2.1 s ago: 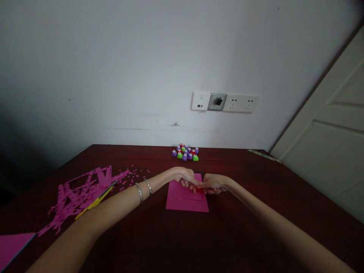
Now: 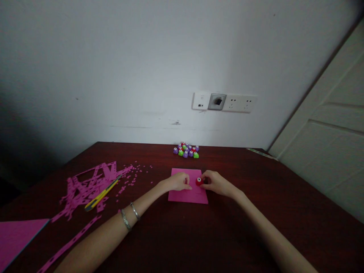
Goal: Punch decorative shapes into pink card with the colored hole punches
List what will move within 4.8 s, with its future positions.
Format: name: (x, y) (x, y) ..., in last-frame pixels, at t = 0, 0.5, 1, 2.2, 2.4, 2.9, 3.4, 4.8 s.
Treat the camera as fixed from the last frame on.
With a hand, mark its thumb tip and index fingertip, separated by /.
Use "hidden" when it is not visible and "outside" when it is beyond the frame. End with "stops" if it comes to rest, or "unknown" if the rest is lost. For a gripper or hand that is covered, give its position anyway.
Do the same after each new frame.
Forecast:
red craft punch: (199, 181) (207, 173) (201, 177) (212, 175) stops
purple craft punch: (175, 151) (175, 151) (175, 151) (175, 151) (175, 151) (175, 151) (175, 151) (189, 162)
left hand: (192, 189)/(187, 187) (192, 189)/(187, 187) (198, 180)/(197, 173) (189, 181)/(190, 183) (182, 169)/(182, 166) (174, 155)/(174, 150) (176, 154)/(175, 151) (189, 168)/(187, 162)
right hand: (202, 185)/(201, 182) (209, 176)/(209, 175) (202, 182)/(203, 180) (218, 168)/(220, 172) (222, 166)/(224, 174) (223, 167)/(225, 174) (224, 167)/(226, 174) (218, 164)/(217, 166)

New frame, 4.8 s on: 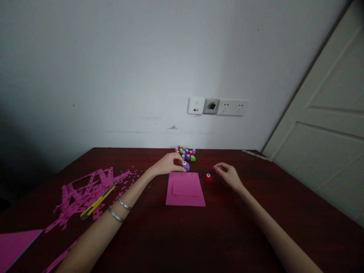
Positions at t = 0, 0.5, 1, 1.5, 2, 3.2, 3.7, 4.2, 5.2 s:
purple craft punch: (185, 165) (192, 174) (195, 174) (203, 184) (204, 183) (201, 183) (201, 183) (201, 183) (199, 186)
left hand: (186, 171)/(184, 166) (192, 181)/(191, 174) (188, 176)/(187, 174) (179, 190)/(178, 182) (179, 192)/(179, 183) (177, 181)/(178, 180) stops
right hand: (214, 167)/(214, 169) (194, 180)/(192, 174) (198, 179)/(196, 173) (204, 189)/(205, 187) (205, 188)/(205, 186) (203, 188)/(203, 184) (202, 188)/(203, 184) (202, 188)/(202, 184) (201, 191)/(200, 185)

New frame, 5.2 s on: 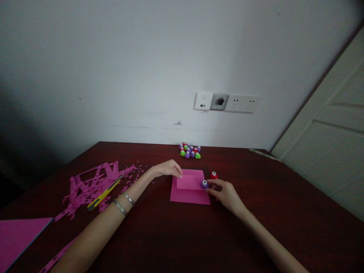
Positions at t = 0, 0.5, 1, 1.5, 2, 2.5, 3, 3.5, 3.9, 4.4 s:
purple craft punch: (204, 184) (202, 188) (202, 190) stops
small rectangular pink card: (190, 182) (189, 186) (189, 188) stops
left hand: (182, 178)/(183, 177) (182, 181)/(182, 180) (185, 187)/(186, 178) (191, 196)/(192, 182) (191, 196)/(192, 185) (192, 197)/(192, 186) (197, 192)/(193, 181) (201, 178)/(192, 188) (207, 184)/(195, 191) (208, 190)/(196, 196)
right hand: (206, 189)/(205, 183) (204, 193)/(202, 187) (204, 196)/(201, 189) (205, 195)/(202, 189) (205, 194)/(201, 190) (204, 194)/(201, 189) (205, 191)/(206, 188) (199, 184)/(211, 195) (198, 186)/(211, 196) (197, 189)/(209, 198)

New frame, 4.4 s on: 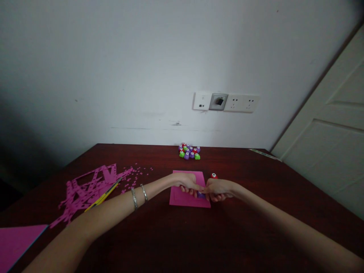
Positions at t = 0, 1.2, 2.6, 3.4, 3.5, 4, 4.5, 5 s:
purple craft punch: (201, 194) (201, 194) (219, 189) stops
left hand: (208, 192)/(197, 199) (188, 196)/(185, 191) (188, 195)/(185, 192) (188, 195)/(185, 191) (188, 195)/(185, 191) (184, 185)/(184, 186) (185, 193)/(184, 186) (184, 193)/(184, 187)
right hand: (197, 192)/(209, 201) (202, 188)/(209, 197) (221, 193)/(219, 188) (209, 204)/(206, 208) (207, 206)/(205, 212) stops

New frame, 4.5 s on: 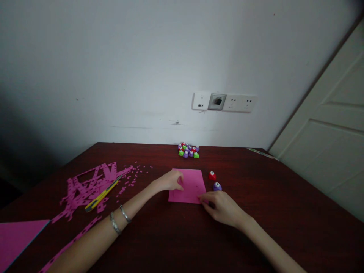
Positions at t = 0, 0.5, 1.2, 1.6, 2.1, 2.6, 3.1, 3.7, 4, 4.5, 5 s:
green craft punch: (181, 153) (181, 153) (181, 153) (181, 153) (181, 153) (181, 153) (181, 153) (181, 154) (181, 154) (190, 169) (196, 187)
left hand: (183, 191)/(183, 183) (183, 190)/(183, 185) (182, 186)/(182, 186) (181, 184)/(181, 186) (177, 184)/(176, 190) (178, 170)/(177, 171) (181, 156)/(181, 152) (182, 156)/(180, 152) (182, 156)/(180, 153) (191, 172)/(188, 166) (198, 192)/(196, 185)
right hand: (205, 202)/(206, 209) (205, 202)/(205, 208) (205, 202)/(205, 208) (205, 201)/(204, 207) (206, 200)/(202, 203) (206, 199)/(204, 204) (206, 199)/(203, 202) (206, 200)/(205, 204) (206, 199)/(205, 204) (205, 189)/(202, 181) (200, 194)/(198, 186)

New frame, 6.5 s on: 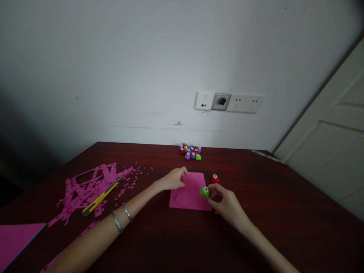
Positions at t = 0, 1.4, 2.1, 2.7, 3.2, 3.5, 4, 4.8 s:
small rectangular pink card: (185, 192) (190, 200) (191, 200) (193, 205) (194, 209) stops
left hand: (186, 186)/(188, 177) (189, 184)/(190, 184) (190, 185)/(190, 185) (191, 190)/(189, 191) (191, 195)/(186, 196) (190, 198)/(188, 193) (192, 185)/(185, 189) (195, 185)/(187, 193)
right hand: (207, 197)/(206, 192) (207, 191)/(209, 191) (208, 192)/(208, 191) (203, 195)/(200, 191) (202, 198)/(197, 194) (202, 199)/(197, 194) (205, 193)/(206, 194) (196, 189)/(207, 201)

